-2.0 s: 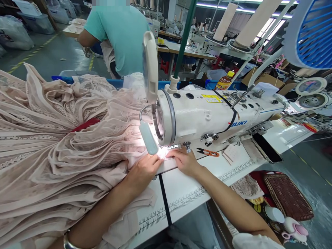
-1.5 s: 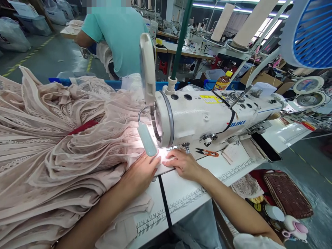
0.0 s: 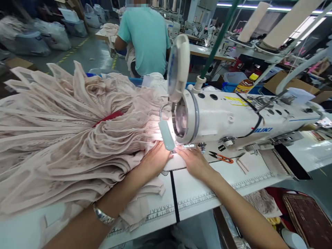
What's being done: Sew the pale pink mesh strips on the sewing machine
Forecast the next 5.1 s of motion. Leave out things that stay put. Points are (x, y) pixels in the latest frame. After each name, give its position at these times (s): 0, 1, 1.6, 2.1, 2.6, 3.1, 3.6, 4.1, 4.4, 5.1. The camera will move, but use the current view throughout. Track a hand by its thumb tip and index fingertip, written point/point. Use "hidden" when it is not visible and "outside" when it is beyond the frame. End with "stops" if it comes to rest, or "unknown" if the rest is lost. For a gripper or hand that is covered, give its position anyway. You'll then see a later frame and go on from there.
pale pink mesh strip: (175, 160) (175, 159) (175, 159) (175, 159) (175, 159) (174, 159) (174, 160) (175, 161) (151, 177) hidden
left hand: (170, 154)/(172, 150) (170, 151)/(171, 146) (170, 150)/(171, 148) (170, 150)/(170, 150) (170, 149)/(170, 151) (170, 150)/(170, 151) (170, 150)/(169, 150) (160, 168)/(166, 168) (132, 187)/(142, 180) (123, 204)/(127, 188)
right hand: (188, 157)/(174, 150) (187, 155)/(178, 153) (186, 155)/(176, 151) (187, 155)/(176, 148) (183, 154)/(177, 150) (180, 154)/(177, 150) (182, 153)/(178, 150) (176, 160)/(173, 158) (163, 193)/(161, 191) (114, 199)/(117, 161)

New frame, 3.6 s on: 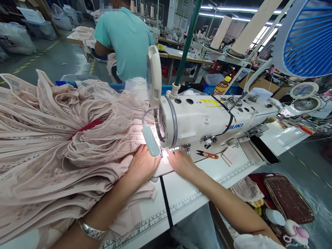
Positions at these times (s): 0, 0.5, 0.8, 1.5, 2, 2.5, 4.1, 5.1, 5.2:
bundle of pale pink lace garments tied with red band: (78, 137) (78, 137) (78, 137) (63, 151) (74, 153) (63, 184) (70, 149) (82, 137) (82, 137)
pale pink mesh strip: (164, 164) (164, 165) (140, 187) hidden hidden hidden hidden hidden hidden
pale pink mesh strip: hidden hidden hidden hidden hidden hidden (150, 186) (157, 167) (154, 167)
left hand: (159, 155)/(158, 155) (149, 175)/(155, 175) (118, 201)/(130, 191) (110, 222)/(114, 203) (20, 173)/(50, 150) (90, 140)/(79, 148) (131, 233)/(141, 227) (149, 186)/(159, 175) (146, 184)/(155, 170)
right hand: (171, 156)/(167, 154) (166, 164)/(163, 162) (154, 200)/(153, 198) (98, 219)/(99, 177) (130, 175)/(125, 168) (135, 182)/(132, 174) (161, 195)/(166, 181) (172, 176)/(172, 173) (181, 171)/(181, 171)

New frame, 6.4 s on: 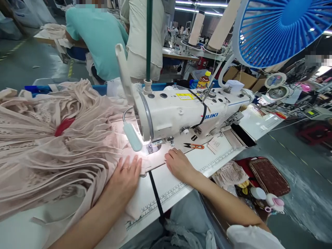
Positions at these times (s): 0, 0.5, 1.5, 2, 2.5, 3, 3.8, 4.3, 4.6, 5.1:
pale pink mesh strip: (147, 163) (154, 162) (155, 159) (154, 160) (156, 160) (155, 159) (157, 157) (157, 157) (157, 156) (153, 161)
left hand: (132, 173)/(142, 161) (152, 165)/(158, 157) (146, 166)/(152, 155) (145, 169)/(156, 159) (148, 168)/(154, 157) (150, 165)/(155, 160) (149, 164)/(155, 155) (148, 162)/(154, 153) (147, 161)/(154, 153) (139, 158)/(147, 156)
right hand: (167, 159)/(167, 161) (167, 159)/(155, 157) (159, 152)/(159, 153) (157, 150)/(160, 158) (156, 152)/(154, 154) (158, 155)/(152, 153) (159, 152)/(152, 152) (160, 152)/(153, 153) (160, 151)/(154, 152) (164, 155)/(152, 155)

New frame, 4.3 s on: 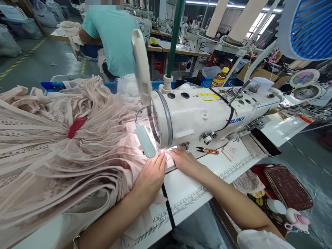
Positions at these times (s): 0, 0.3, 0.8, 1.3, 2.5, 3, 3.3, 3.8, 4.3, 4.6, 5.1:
pale pink mesh strip: (168, 160) (168, 160) (163, 165) (164, 163) (164, 166) (164, 166) (162, 167) (162, 166) (162, 163) stops
left hand: (159, 167)/(165, 157) (159, 166)/(165, 156) (150, 162)/(158, 159) (146, 163)/(157, 154) (155, 166)/(162, 165) (154, 165)/(162, 163) (154, 166)/(163, 162) (151, 165)/(160, 165) (149, 164)/(158, 160) (151, 161)/(159, 156) (149, 163)/(153, 171)
right hand: (171, 155)/(163, 155) (171, 154)/(165, 155) (175, 159)/(162, 158) (176, 155)/(164, 155) (169, 160)/(166, 161) (169, 157)/(168, 160) (175, 163)/(164, 165) (174, 161)/(164, 165) (173, 160)/(163, 161) (173, 159)/(162, 158) (175, 158)/(163, 156)

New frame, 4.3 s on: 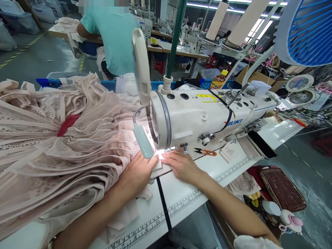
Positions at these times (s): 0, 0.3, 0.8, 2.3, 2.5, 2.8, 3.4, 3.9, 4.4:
left hand: (146, 164)/(156, 161) (149, 162)/(157, 157) (146, 163)/(151, 171) unknown
right hand: (170, 161)/(161, 161) (171, 160)/(159, 159) (172, 159)/(160, 156) (174, 158)/(160, 153) (174, 159)/(161, 153) (173, 158)/(161, 153) (173, 157)/(162, 155) (173, 155)/(167, 157) (221, 152)/(224, 149)

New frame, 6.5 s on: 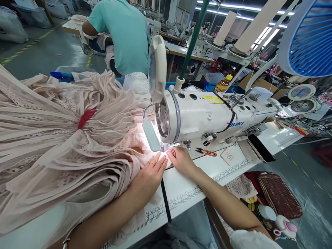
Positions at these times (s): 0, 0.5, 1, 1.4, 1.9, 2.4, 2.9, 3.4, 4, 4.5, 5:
left hand: (156, 169)/(168, 160) (158, 167)/(166, 158) (162, 166)/(168, 156) (160, 165)/(167, 155) (160, 163)/(167, 153) (159, 162)/(166, 152) (153, 155)/(159, 155) (151, 157)/(161, 151) (157, 158)/(162, 159) (156, 159)/(160, 162) (154, 161)/(162, 157)
right hand: (168, 152)/(168, 156) (168, 157)/(164, 156) (173, 155)/(164, 152) (175, 155)/(163, 150) (175, 154)/(164, 152) (176, 154)/(164, 151) (175, 155)/(164, 154) (177, 155)/(165, 153) (176, 154)/(166, 155) (176, 155)/(167, 158) (173, 159)/(165, 162)

